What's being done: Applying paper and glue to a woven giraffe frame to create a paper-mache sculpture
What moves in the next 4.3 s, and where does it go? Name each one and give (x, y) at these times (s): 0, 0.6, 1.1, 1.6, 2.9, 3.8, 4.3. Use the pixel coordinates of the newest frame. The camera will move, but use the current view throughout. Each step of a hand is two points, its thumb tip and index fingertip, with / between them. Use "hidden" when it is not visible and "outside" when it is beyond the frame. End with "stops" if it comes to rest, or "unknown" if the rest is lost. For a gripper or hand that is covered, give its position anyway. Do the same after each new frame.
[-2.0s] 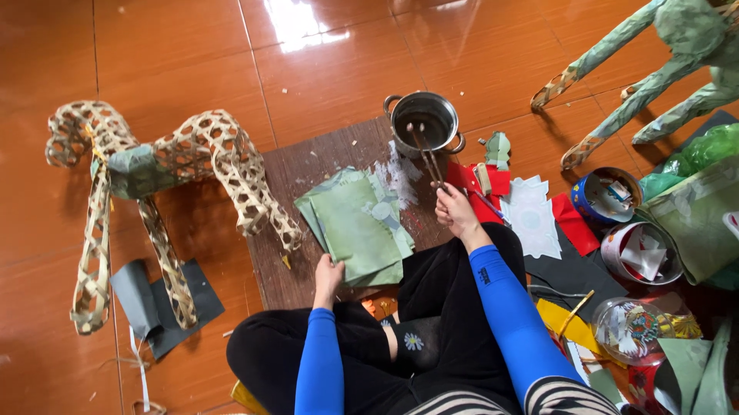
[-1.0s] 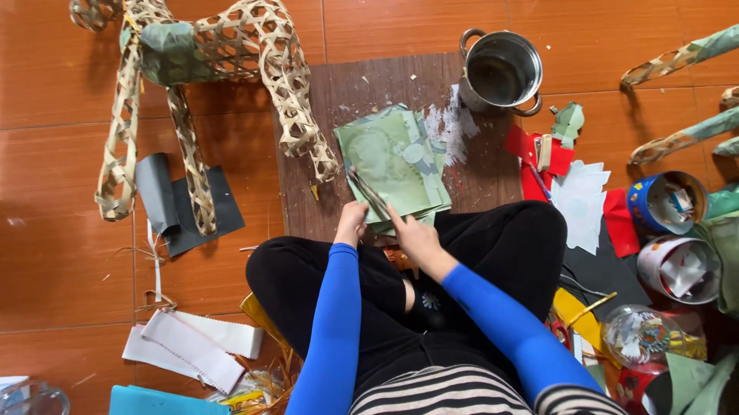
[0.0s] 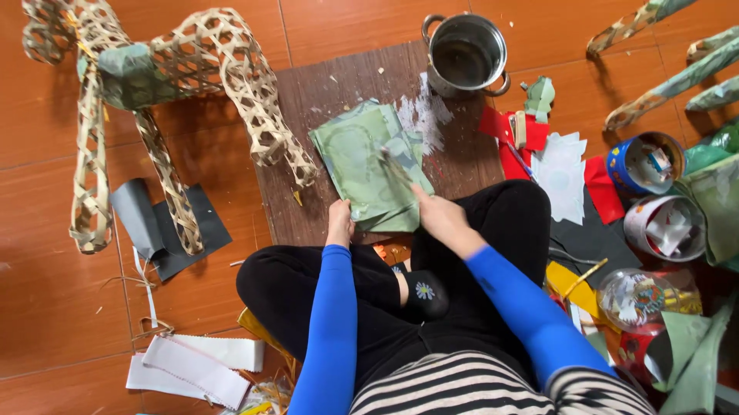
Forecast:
woven bamboo giraffe frame: (162, 73) (162, 73) (162, 73) (162, 73) (162, 73) (228, 143) (237, 148)
pair of wooden glue chopsticks: (400, 172) (340, 150) (385, 232) (397, 153) (496, 118) stops
green printed paper sheet: (365, 164) (374, 157) (369, 161) (363, 172) (368, 183) (384, 273) (366, 202)
left hand: (346, 194)/(348, 192) (350, 194)/(351, 192) (345, 189)/(345, 191) (344, 195)/(345, 195) (335, 187)/(351, 190) (342, 204)/(317, 175) (324, 191)/(325, 187)
right hand: (423, 204)/(415, 183) (366, 182)/(353, 161) (414, 261)/(400, 238) (407, 183)/(401, 162) (402, 152)/(392, 149) (387, 235)/(367, 238) (335, 121)/(347, 122)

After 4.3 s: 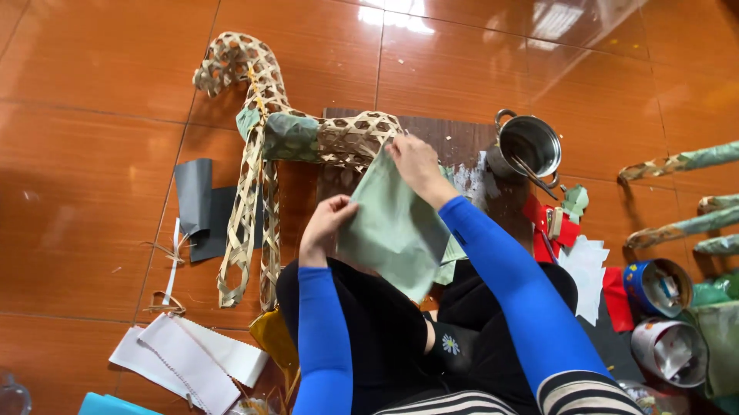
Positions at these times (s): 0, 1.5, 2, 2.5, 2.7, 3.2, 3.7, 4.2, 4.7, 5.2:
woven bamboo giraffe frame: (320, 139) (325, 154) (325, 152) (311, 149) (310, 148) (311, 148) (306, 151) (301, 143) (256, 123) (245, 115)
green printed paper sheet: (393, 225) (388, 186) (389, 191) (381, 200) (379, 200) (384, 198) (380, 198) (373, 190) (326, 159) (314, 158)
left hand: (360, 205)/(360, 202) (367, 187)/(363, 177) (402, 194)/(368, 179) (384, 192)/(369, 183) (384, 190)/(368, 181) (386, 188)/(365, 180) (368, 184)/(365, 187) (375, 185)/(362, 173) (325, 162)/(305, 141) (366, 187)/(362, 176)
right hand: (387, 149)/(396, 153) (371, 184)/(405, 158) (394, 200)/(390, 193) (406, 228)/(407, 224) (394, 222)/(395, 223) (409, 193)/(411, 193) (386, 196)/(379, 191) (399, 241)/(406, 215) (386, 263)/(393, 234) (387, 248)/(392, 222)

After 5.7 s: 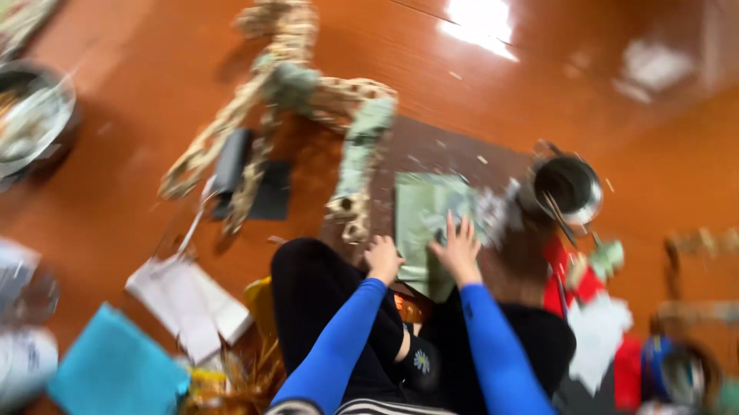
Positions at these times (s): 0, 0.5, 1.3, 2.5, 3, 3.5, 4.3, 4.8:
pair of wooden glue chopsticks: (560, 218) (562, 196) (554, 208) (412, 267) (470, 281) (417, 213) (450, 300) (455, 200)
green printed paper sheet: (432, 228) (438, 226) (435, 226) (431, 221) (425, 224) (428, 228) (425, 232) (423, 202)
left hand: (406, 262)/(385, 239) (401, 255)/(392, 245) (392, 238)/(389, 226) (393, 235)/(392, 236) (389, 238)/(388, 238) (388, 244)/(390, 244) (389, 245)/(389, 244) (394, 252)/(394, 236)
right hand: (431, 243)/(449, 211) (561, 217)/(560, 217) (534, 240)/(533, 228) (422, 318)/(423, 294) (456, 325)/(461, 300) (424, 249)/(421, 226) (440, 336)/(444, 313) (449, 241)/(453, 225)

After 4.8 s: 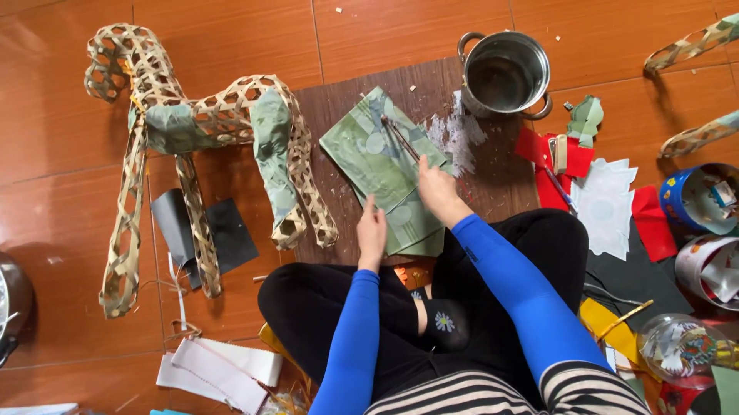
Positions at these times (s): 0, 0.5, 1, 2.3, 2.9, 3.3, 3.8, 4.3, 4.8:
woven bamboo giraffe frame: (200, 124) (200, 124) (200, 124) (179, 134) (233, 94) (276, 105) (281, 123) (293, 124) (291, 134)
pair of wooden glue chopsticks: (402, 141) (480, 92) (487, 133) stops
green printed paper sheet: (381, 150) (385, 153) (395, 158) (433, 186) (427, 206) (449, 240) (406, 268) (327, 205) (329, 200)
left hand: (380, 213)/(373, 197) (390, 226)/(386, 207) (392, 225)/(394, 214) (99, 264)/(83, 268) (287, 112)/(302, 109) (286, 175)/(283, 175) (317, 191)/(297, 180) (280, 199)/(264, 193) (278, 181)/(255, 166)
right hand: (428, 173)/(424, 155) (479, 125)/(478, 118) (468, 135)/(464, 126) (444, 207)/(441, 204) (465, 215)/(462, 211) (492, 209)/(476, 203) (362, 215)/(351, 222) (260, 167)/(273, 159) (270, 157)/(269, 153)

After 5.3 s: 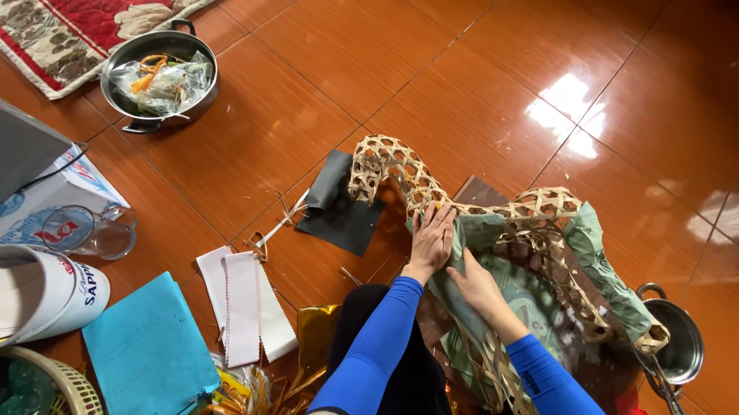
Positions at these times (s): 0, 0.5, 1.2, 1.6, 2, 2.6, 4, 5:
woven bamboo giraffe frame: (503, 225) (512, 218) (528, 220) (531, 223) (529, 225) (536, 213) (511, 221) (564, 217)
green printed paper sheet: (462, 282) (461, 270) (473, 261) (471, 263) (472, 257) (475, 227) (452, 233) (528, 239)
left hand: (452, 226)/(457, 207) (455, 222)/(431, 198) (466, 232)/(443, 202) (461, 233)/(437, 203) (456, 233)/(424, 210) (488, 277)/(489, 277) (452, 198)/(460, 212) (484, 303)/(472, 293)
right hand: (444, 269)/(463, 247) (443, 270)/(452, 247) (500, 299)/(492, 303) (458, 299)/(449, 277) (483, 261)/(463, 259) (442, 262)/(451, 246) (436, 202)/(443, 200) (551, 304)/(545, 272)

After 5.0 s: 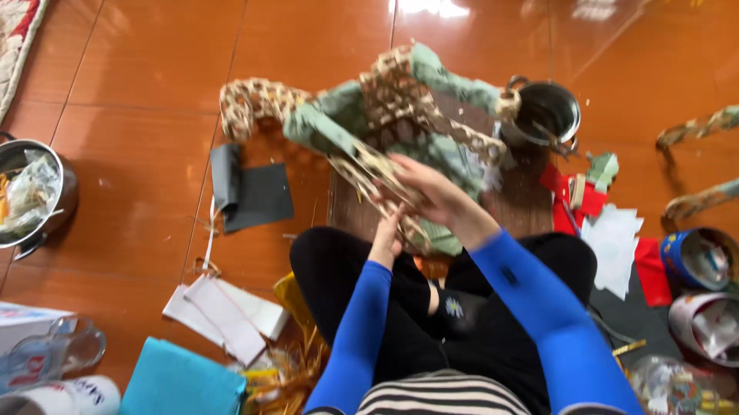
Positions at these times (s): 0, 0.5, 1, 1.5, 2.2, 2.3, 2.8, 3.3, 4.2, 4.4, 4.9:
woven bamboo giraffe frame: (363, 101) (314, 43) (306, 106) (301, 100) stops
pair of wooden glue chopsticks: (554, 138) (554, 138) (554, 138) (554, 138) (524, 151) (529, 145) (538, 148) (535, 143) (463, 203) (459, 196) (426, 250)
green printed paper sheet: (445, 167) (445, 167) (445, 167) (440, 194) (434, 204) (434, 204) (434, 204) (440, 201) (434, 195) stops
left hand: (398, 204)/(390, 204) (314, 179)/(318, 149) (338, 157)/(344, 155) (418, 245)/(398, 242) (404, 238)/(395, 239) (399, 236)/(393, 238) (400, 229)/(394, 231) (414, 240)/(399, 236) (403, 224)/(400, 223) (404, 228)/(401, 226) (406, 226)/(405, 226)
right hand: (398, 171)/(392, 151) (475, 183)/(455, 174) (463, 247)/(458, 242) (435, 236)/(439, 212) (522, 170)/(521, 173) (528, 174)/(521, 176) (535, 179)/(527, 174) (526, 178)/(530, 165) (483, 255)/(479, 235) (480, 237)/(468, 214) (442, 287)/(446, 269)

